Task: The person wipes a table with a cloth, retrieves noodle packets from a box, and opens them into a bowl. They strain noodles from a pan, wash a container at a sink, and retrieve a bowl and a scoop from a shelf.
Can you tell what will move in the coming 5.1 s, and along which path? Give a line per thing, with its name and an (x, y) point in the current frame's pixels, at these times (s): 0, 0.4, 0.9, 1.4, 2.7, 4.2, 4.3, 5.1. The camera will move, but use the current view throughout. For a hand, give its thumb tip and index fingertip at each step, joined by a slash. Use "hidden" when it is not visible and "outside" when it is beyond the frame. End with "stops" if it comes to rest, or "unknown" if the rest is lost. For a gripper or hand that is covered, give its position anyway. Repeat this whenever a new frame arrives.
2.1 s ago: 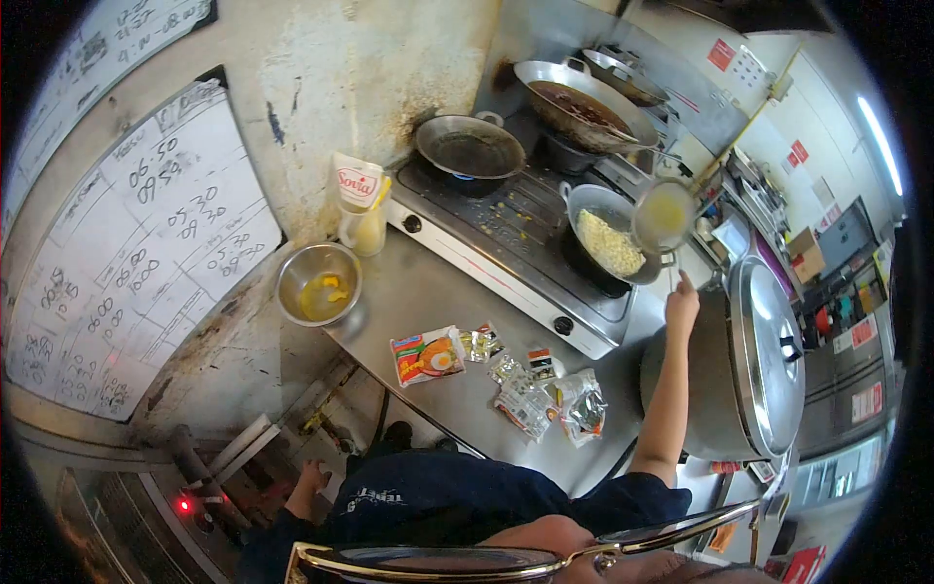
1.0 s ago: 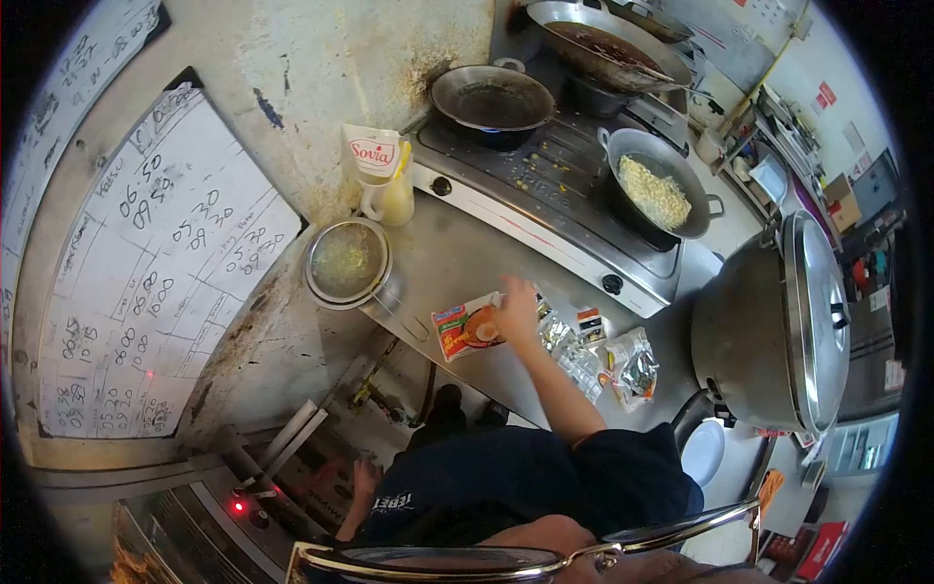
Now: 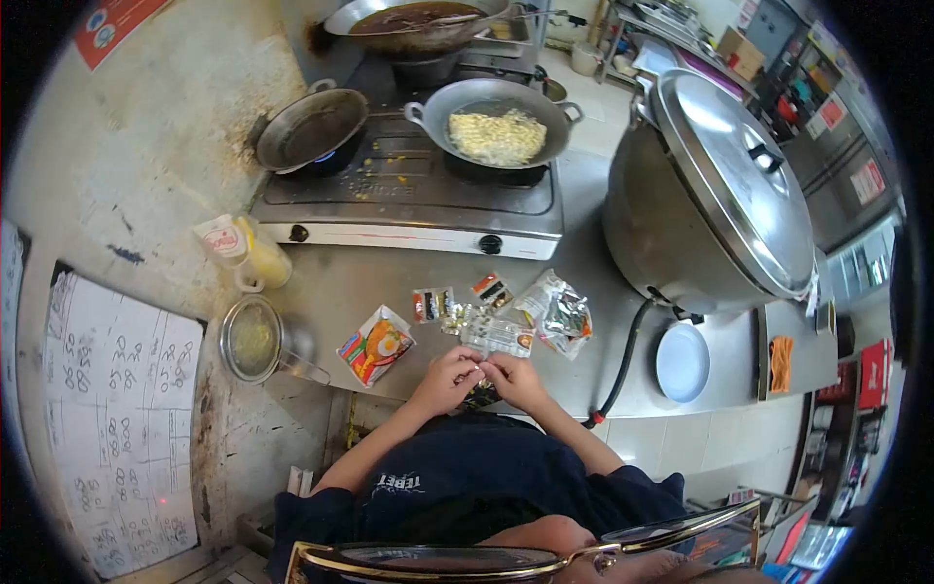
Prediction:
foil seasoning sachet: (482, 390) (569, 412) (616, 490) (706, 515) hidden (575, 532) (537, 498) (521, 422)
steel mixing bowl with fork: hidden hidden (752, 572) (752, 572) (735, 572) (596, 476) (564, 450) (527, 375)
left hand: (481, 371)/(478, 366) (552, 327)/(554, 315) (567, 323)/(567, 299) (707, 451)/(721, 440) (787, 531)/(780, 537) (571, 543)/(571, 532) (530, 510)/(518, 491) (519, 430)/(517, 423)
right hand: (485, 363)/(486, 362) (585, 396)/(589, 397) (646, 484)/(640, 488) (731, 516)/(728, 512) outside (630, 412)/(606, 419) (595, 391)/(573, 403) (576, 423)/(576, 413)

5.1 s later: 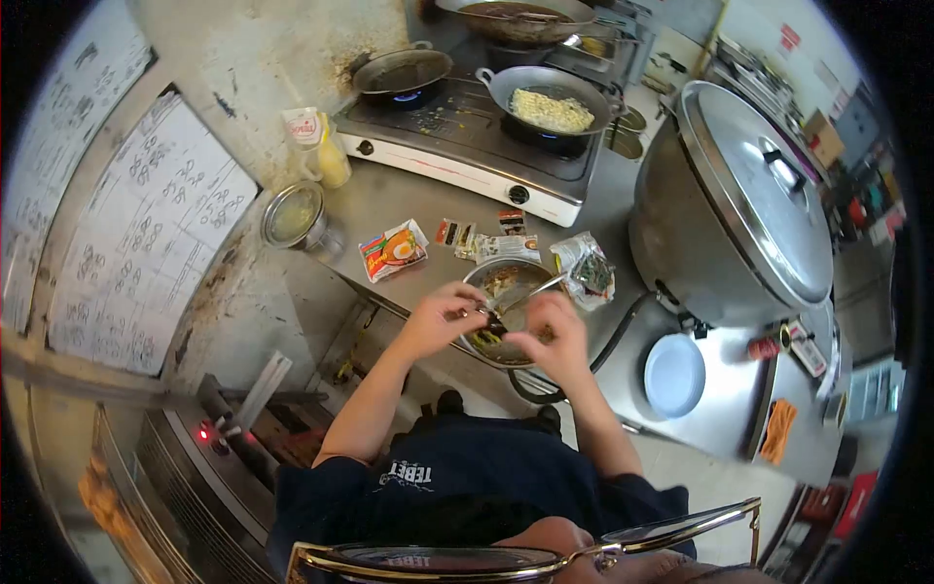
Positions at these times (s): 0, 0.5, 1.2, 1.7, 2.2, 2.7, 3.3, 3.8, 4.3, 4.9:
foil seasoning sachet: (487, 330) (466, 343) (463, 353) (492, 322) (514, 311) (540, 319) (523, 313) (521, 310) (516, 318) (516, 322)
left hand: (478, 317)/(479, 312) (465, 328)/(466, 321) (467, 325)/(470, 329) (487, 292)/(501, 301) (520, 284)/(517, 304) (522, 316)/(527, 306) (516, 313)/(527, 300) (507, 311)/(518, 300) (508, 313)/(512, 306) (506, 314)/(509, 309)
right hand: (530, 318)/(534, 312) (474, 336)/(478, 329) (478, 346)/(470, 333) (506, 314)/(507, 312) (535, 337)/(535, 331) (565, 314)/(562, 307) (536, 319)/(539, 318) (531, 320)/(535, 318) stops

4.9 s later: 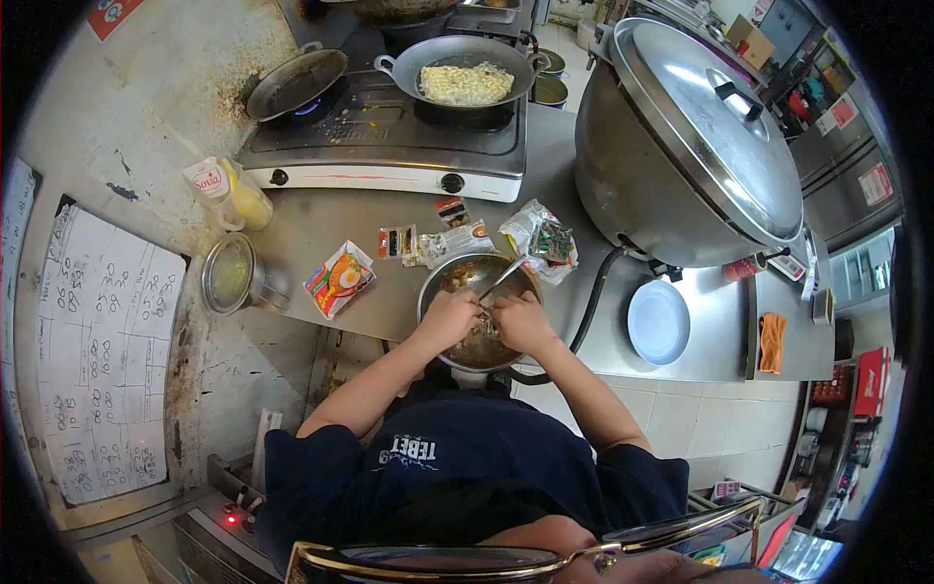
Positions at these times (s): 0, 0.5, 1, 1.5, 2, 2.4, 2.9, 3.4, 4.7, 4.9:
foil seasoning sachet: (486, 323) (490, 319) (499, 323) (502, 334) (522, 333) (523, 333) (520, 335) (498, 315) (503, 343) hidden
foil seasoning sachet: (414, 250) (414, 250) (414, 250) (419, 245) (403, 255) (390, 262) (383, 283) (437, 279) (480, 325) (482, 312)
left hand: (473, 319)/(475, 312) (477, 317)/(477, 312) (449, 284)/(450, 278) (416, 255)/(411, 230) (401, 236)/(398, 235) (408, 279)/(408, 272) (406, 293)/(407, 270) (413, 274)/(395, 232) (472, 303)/(475, 300) (478, 316)/(479, 307)
right hand: (499, 322)/(501, 319) (500, 320)/(501, 319) (504, 317)/(505, 317) (511, 326)/(507, 318) (532, 335)/(526, 328) (532, 325)/(524, 324) (521, 315)/(513, 323) (480, 307)/(482, 296) (491, 315)/(497, 318) (497, 315)/(502, 311)

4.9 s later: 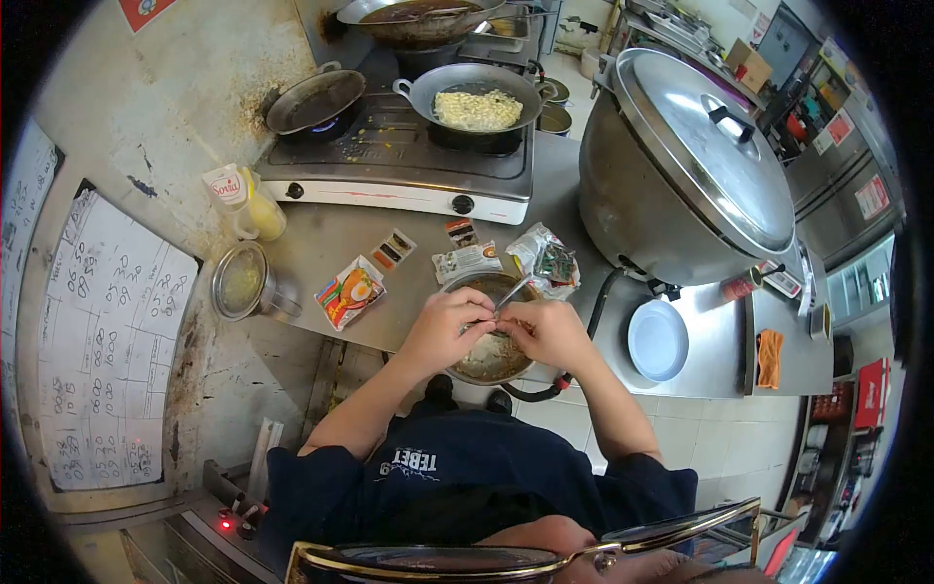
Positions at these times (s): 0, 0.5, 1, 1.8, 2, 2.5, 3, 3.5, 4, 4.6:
foil seasoning sachet: (492, 323) (487, 344) (494, 319) (483, 301) (508, 327) (504, 329) (500, 332) stops
left hand: (489, 323)/(490, 315) (487, 307)/(488, 314) (488, 296)/(496, 304) (488, 287)/(490, 300) (492, 320)/(491, 316) (489, 332)/(485, 326) (491, 329)/(491, 326) (484, 330)/(489, 319) (486, 338)/(488, 318) (481, 329)/(480, 326)
right hand: (507, 322)/(512, 319) (504, 332)/(505, 326) (507, 311)/(510, 312) (511, 362)/(520, 361) (526, 333)/(530, 331) (510, 327)/(514, 319) (507, 334)/(511, 326) (514, 330)/(510, 326) (509, 332)/(509, 330) (507, 332)/(503, 327)

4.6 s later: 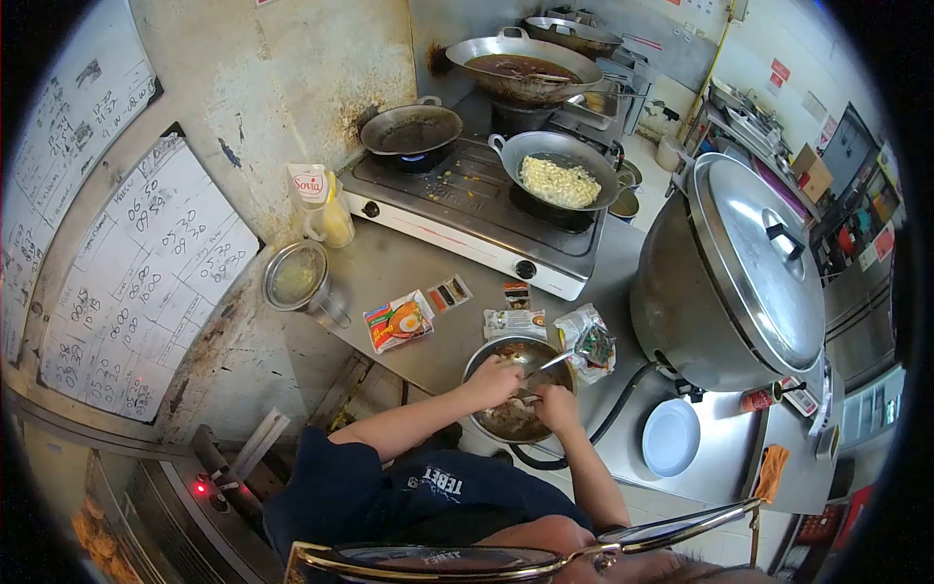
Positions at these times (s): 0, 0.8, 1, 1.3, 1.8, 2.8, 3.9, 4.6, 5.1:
foil seasoning sachet: hidden hidden hidden hidden (669, 535) hidden (831, 525) (832, 473) hidden
foil seasoning sachet: (527, 396) (517, 391) (519, 386) (515, 386) (691, 500) hidden (838, 514) (834, 465) (815, 456)
rectangular steel sauce container with ladle: (826, 442) (826, 442) (826, 442) (826, 442) (826, 442) (826, 442) (827, 460) (846, 473) (853, 469)
left hand: (514, 389)/(514, 386) (505, 380)/(507, 381) (509, 374)/(507, 375) (514, 380)/(509, 373) (662, 476)/(674, 463) unknown
right hand: (537, 398)/(534, 392) (531, 393)/(529, 388) (531, 396)/(529, 390) (529, 390)/(530, 383) (690, 511)/(682, 513) outside (836, 515)/(835, 518) (834, 461)/(834, 465) (816, 453)/(813, 456)

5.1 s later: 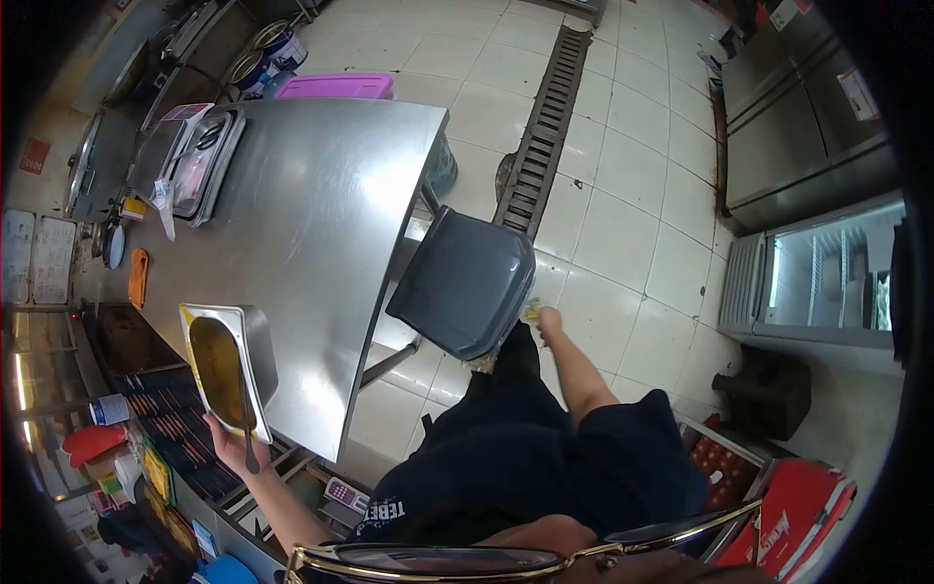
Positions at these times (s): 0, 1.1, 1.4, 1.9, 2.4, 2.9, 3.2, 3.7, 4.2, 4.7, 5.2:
rectangular steel sauce container with ladle: (228, 369) (576, 107) (687, 46) (713, 4) outside outside outside outside outside outside outside
left hand: (206, 416)/(215, 393) (516, 119)/(523, 114) (661, 32)/(662, 36) outside outside outside outside outside outside outside outside
right hand: (534, 304)/(530, 309) (665, 322)/(661, 317) (745, 220)/(743, 214) (750, 171)/(749, 175) (747, 49)/(747, 51) (727, 46)/(727, 51) (723, 26)/(724, 30) outside outside outside outside

